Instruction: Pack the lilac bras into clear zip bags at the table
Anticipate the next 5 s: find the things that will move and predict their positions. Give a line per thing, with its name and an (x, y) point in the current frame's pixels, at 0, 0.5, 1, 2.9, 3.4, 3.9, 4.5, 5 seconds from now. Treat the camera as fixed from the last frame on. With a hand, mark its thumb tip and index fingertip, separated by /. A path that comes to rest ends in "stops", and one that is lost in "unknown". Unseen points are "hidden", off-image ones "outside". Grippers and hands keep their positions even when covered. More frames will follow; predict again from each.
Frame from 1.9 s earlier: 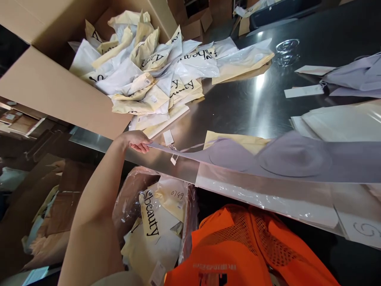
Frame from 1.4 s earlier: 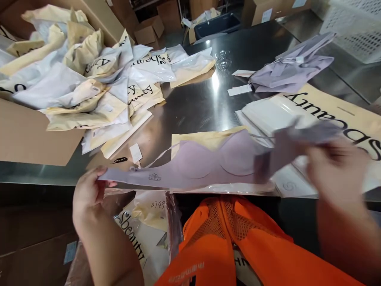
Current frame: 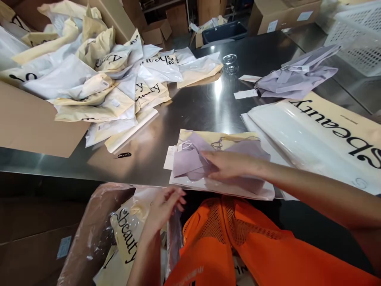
lilac bra with tags: (220, 161) (220, 165) (309, 126) (263, 183) (259, 163) (256, 145) (241, 143) (238, 140)
clear and cream zip bag: (221, 159) (221, 159) (221, 169) (237, 136) (247, 137) (259, 134) (265, 127) (248, 136)
left hand: (185, 189)/(185, 195) (199, 172)/(196, 175) (202, 186)/(202, 175) (221, 165)/(234, 154) (234, 168)/(243, 158) (240, 166)/(237, 140) (216, 132)/(210, 127) (222, 160)/(214, 151)
right hand: (210, 170)/(199, 151) (204, 168)/(215, 159) (250, 120)/(231, 137) (253, 155)/(257, 154) unknown

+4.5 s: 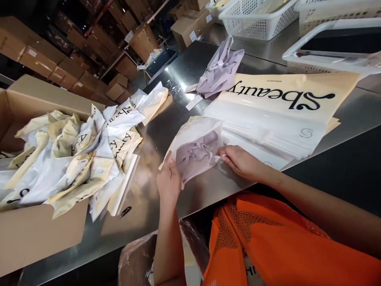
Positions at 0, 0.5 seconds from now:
clear and cream zip bag: (192, 143) (191, 151)
left hand: (170, 159)/(170, 153) (188, 179)/(183, 171)
right hand: (220, 156)/(218, 158) (187, 145)/(184, 145)

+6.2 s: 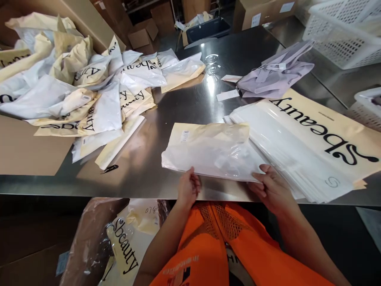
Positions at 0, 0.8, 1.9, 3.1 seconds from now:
lilac bra with tags: (214, 157) (230, 152) (227, 154) hidden
clear and cream zip bag: (211, 151) (212, 154) (209, 149) (196, 157)
left hand: (193, 164)/(193, 176) (226, 179)/(217, 179) (219, 154)/(216, 159) (190, 189)/(192, 186)
right hand: (252, 172)/(262, 172) (254, 169)/(271, 162) (235, 171)/(228, 161) unknown

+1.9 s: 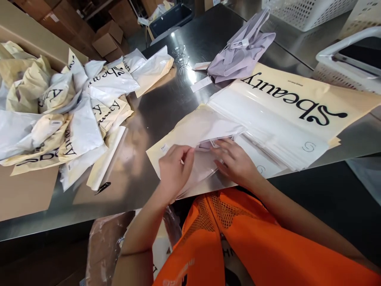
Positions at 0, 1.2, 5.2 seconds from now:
lilac bra with tags: (207, 145) hidden (189, 162)
clear and cream zip bag: (193, 143) (184, 154) (183, 147)
left hand: (193, 149)/(193, 154) (181, 188)/(183, 184) (124, 203)/(126, 205)

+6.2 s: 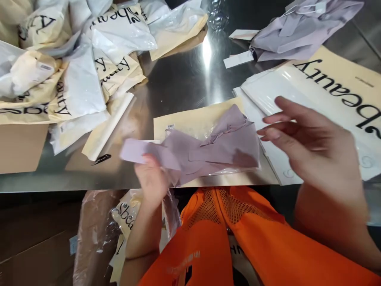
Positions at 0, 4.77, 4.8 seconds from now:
clear and cream zip bag: (199, 131) (210, 127) (211, 127)
right hand: (262, 136)/(274, 102) (231, 145)/(228, 140) (233, 149)/(233, 140)

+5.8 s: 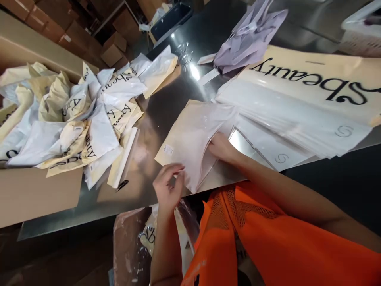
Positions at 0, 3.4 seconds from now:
clear and cream zip bag: (193, 143) (103, 170)
left hand: (182, 171)/(187, 169) (76, 67)/(84, 85)

